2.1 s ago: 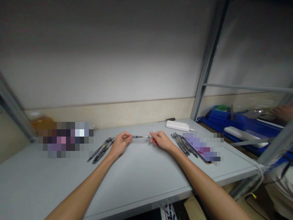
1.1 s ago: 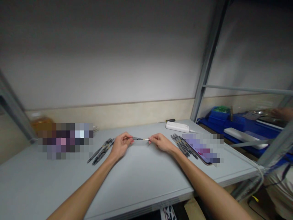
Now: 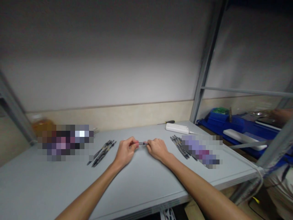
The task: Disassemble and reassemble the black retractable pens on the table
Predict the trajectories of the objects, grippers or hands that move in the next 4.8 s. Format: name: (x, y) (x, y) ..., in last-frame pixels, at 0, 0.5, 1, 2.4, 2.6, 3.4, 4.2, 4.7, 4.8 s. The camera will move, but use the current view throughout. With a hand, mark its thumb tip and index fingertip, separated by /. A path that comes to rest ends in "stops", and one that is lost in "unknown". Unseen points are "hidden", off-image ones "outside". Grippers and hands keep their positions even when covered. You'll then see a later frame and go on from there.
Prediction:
black retractable pen: (143, 144) (149, 138) (161, 144) (161, 142) (162, 143) (163, 143) (158, 136) (167, 142) (167, 142)
right hand: (146, 144)/(149, 146) (151, 131)/(151, 133) (170, 125)/(171, 133) (167, 124)/(167, 131) (165, 127)/(168, 133) (167, 126)/(169, 133) (155, 136)/(153, 134) (166, 138)/(165, 137) (167, 138)/(165, 137)

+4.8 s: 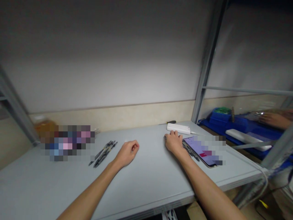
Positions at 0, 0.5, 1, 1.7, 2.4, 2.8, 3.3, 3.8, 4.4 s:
black retractable pen: (168, 142) hidden hidden (174, 146) stops
black retractable pen: hidden hidden hidden (122, 151) (140, 144) (145, 149) (145, 147) (144, 146) (142, 143)
left hand: (138, 147)/(139, 150) (122, 145)/(124, 140) (114, 145)/(116, 141) (127, 144)/(126, 145) (139, 146)/(138, 146) (141, 149)/(142, 149) (143, 148)/(143, 146) (142, 145)/(142, 149) (135, 141)/(136, 146)
right hand: (168, 139)/(166, 138) (167, 137)/(162, 133) (159, 141)/(155, 137) (153, 144)/(151, 140) (145, 146)/(144, 140) (146, 148)/(148, 149) (146, 143)/(148, 146) (146, 143)/(149, 144) (145, 145)/(146, 142)

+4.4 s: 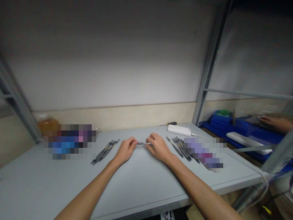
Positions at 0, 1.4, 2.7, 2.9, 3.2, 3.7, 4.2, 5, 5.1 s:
black retractable pen: (143, 144) (142, 138) (140, 135) stops
left hand: (137, 141)/(137, 146) (133, 135)/(130, 146) (129, 132)/(125, 142) (130, 133)/(126, 143) (129, 132)/(125, 142) (129, 133)/(125, 142) (129, 133)/(125, 143) (131, 134)/(128, 143) (133, 135)/(130, 144)
right hand: (146, 145)/(147, 142) (150, 139)/(148, 138) (155, 131)/(155, 131) (154, 132)/(154, 132) (156, 131)/(155, 131) (155, 132)/(154, 132) (155, 131)/(154, 131) (153, 133)/(151, 133) (152, 134)/(151, 134)

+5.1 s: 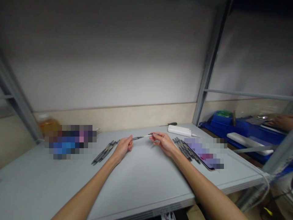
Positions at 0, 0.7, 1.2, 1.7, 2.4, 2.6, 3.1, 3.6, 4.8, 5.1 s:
black retractable pen: (141, 137) (143, 139) (141, 138) (141, 139) (142, 140) (142, 140) (143, 141) (144, 141) (146, 141) (149, 141)
left hand: (133, 135)/(130, 144) (136, 140)/(135, 143) (135, 139)/(134, 140) (135, 139)/(134, 141) (135, 139)/(133, 142) (135, 138)/(134, 141) (135, 140)/(134, 139) (136, 140)/(136, 140) (143, 145)/(143, 146) (147, 148)/(147, 149)
right hand: (153, 134)/(151, 134) (151, 136)/(151, 142) (149, 138)/(149, 136) (149, 137)/(149, 138) (150, 138)/(150, 145) (149, 138)/(149, 144) (149, 140)/(150, 147) (151, 140)/(152, 146) (152, 134)/(151, 136) (155, 131)/(153, 133)

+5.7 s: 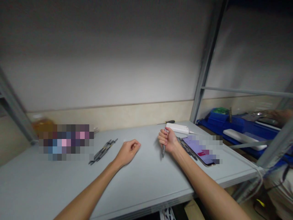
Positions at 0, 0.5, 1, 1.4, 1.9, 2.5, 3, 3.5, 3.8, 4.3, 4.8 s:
black retractable pen: (164, 143) (164, 144) (163, 143) (160, 144) (165, 141) (167, 142) hidden hidden hidden hidden (171, 146)
black retractable pen: hidden hidden hidden hidden hidden hidden hidden hidden hidden (126, 149) (138, 151)
left hand: (140, 144)/(140, 149) (141, 145)/(139, 150) (140, 145)/(139, 150) (140, 146)/(140, 151) (140, 146)/(140, 151) (140, 146)/(139, 151) (125, 143)/(126, 141) (117, 142)/(117, 140) (114, 145)/(117, 141) (130, 147)/(132, 146) (142, 151)/(141, 150)
right hand: (164, 127)/(167, 134) (163, 127)/(167, 134) (164, 126)/(165, 133) (157, 132)/(154, 130) (161, 138)/(160, 137) (168, 138)/(163, 136) (163, 137)/(161, 134) (158, 138)/(156, 136) (157, 138)/(155, 137) (151, 143)/(149, 141) (143, 151)/(144, 151)

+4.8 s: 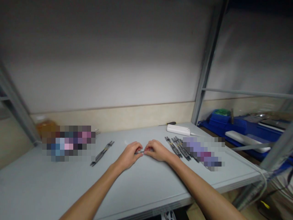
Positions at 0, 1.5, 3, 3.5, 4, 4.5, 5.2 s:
black retractable pen: (139, 152) (143, 152) (144, 146) (141, 142) (140, 141) (141, 140) (139, 137)
left hand: (143, 153)/(143, 151) (140, 153)/(140, 155) (143, 146)/(142, 146) (134, 140)/(134, 144) (132, 135)/(129, 147) (131, 135)/(132, 143) (127, 133)/(125, 143)
right hand: (145, 153)/(145, 152) (143, 146)/(147, 149) (148, 142)/(152, 144) (147, 142)/(146, 142) (147, 141)/(146, 141) (148, 139)/(146, 138) (149, 137)/(149, 134)

